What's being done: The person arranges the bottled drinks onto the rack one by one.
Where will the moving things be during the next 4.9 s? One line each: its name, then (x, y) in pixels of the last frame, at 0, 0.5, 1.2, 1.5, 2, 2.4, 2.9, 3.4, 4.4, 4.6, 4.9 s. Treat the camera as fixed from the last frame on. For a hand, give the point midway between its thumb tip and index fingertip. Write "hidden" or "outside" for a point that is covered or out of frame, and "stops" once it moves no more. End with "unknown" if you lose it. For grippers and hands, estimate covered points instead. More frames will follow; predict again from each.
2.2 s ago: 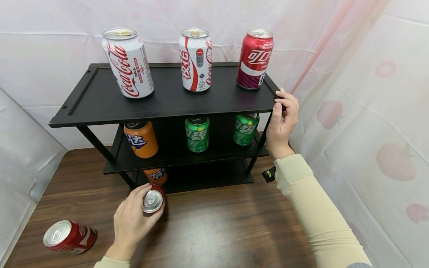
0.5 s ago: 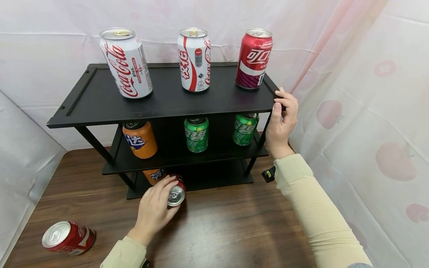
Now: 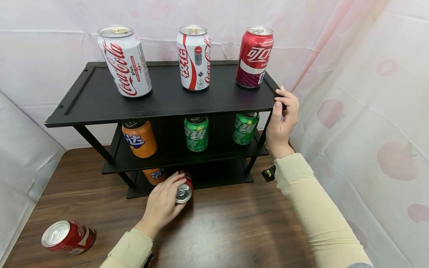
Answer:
red Coca-Cola can: (184, 189) (191, 187) (199, 182) (201, 179) (201, 178) (201, 175) (203, 171) (201, 169) (198, 171) stops
left hand: (183, 189) (191, 187) (199, 182) (200, 179) (201, 177) (200, 175) (200, 173) (198, 169) (197, 165) stops

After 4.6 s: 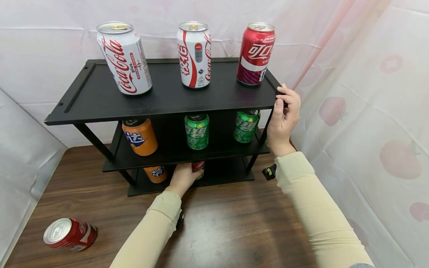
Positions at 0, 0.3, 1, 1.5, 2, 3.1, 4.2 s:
left hand: (197, 164) (196, 163) (193, 165) (194, 171) (186, 178) (145, 189) (91, 200)

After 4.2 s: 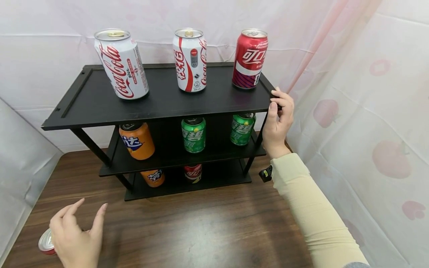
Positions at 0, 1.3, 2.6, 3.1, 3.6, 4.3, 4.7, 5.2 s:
red Coca-Cola can: (49, 243) (71, 236) (76, 239) (85, 235) (99, 228) (125, 218) (145, 210) (162, 205)
left hand: (88, 205) (65, 233) (75, 239) (85, 233) (99, 226) (127, 215) (148, 209) (164, 205)

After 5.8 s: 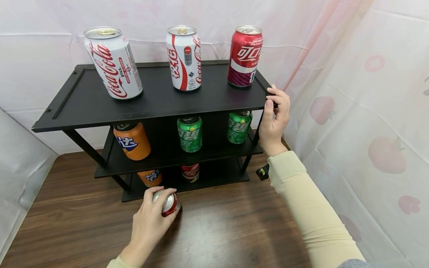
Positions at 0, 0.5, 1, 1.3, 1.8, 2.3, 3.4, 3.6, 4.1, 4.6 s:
red Coca-Cola can: (170, 203) (178, 201) (189, 196) (197, 192) (209, 186) (219, 180) (231, 169) (233, 169) (233, 166) (234, 166)
left hand: (175, 203) (184, 201) (195, 197) (203, 194) (215, 188) (224, 185) (236, 172) (238, 171) (238, 170) (235, 165)

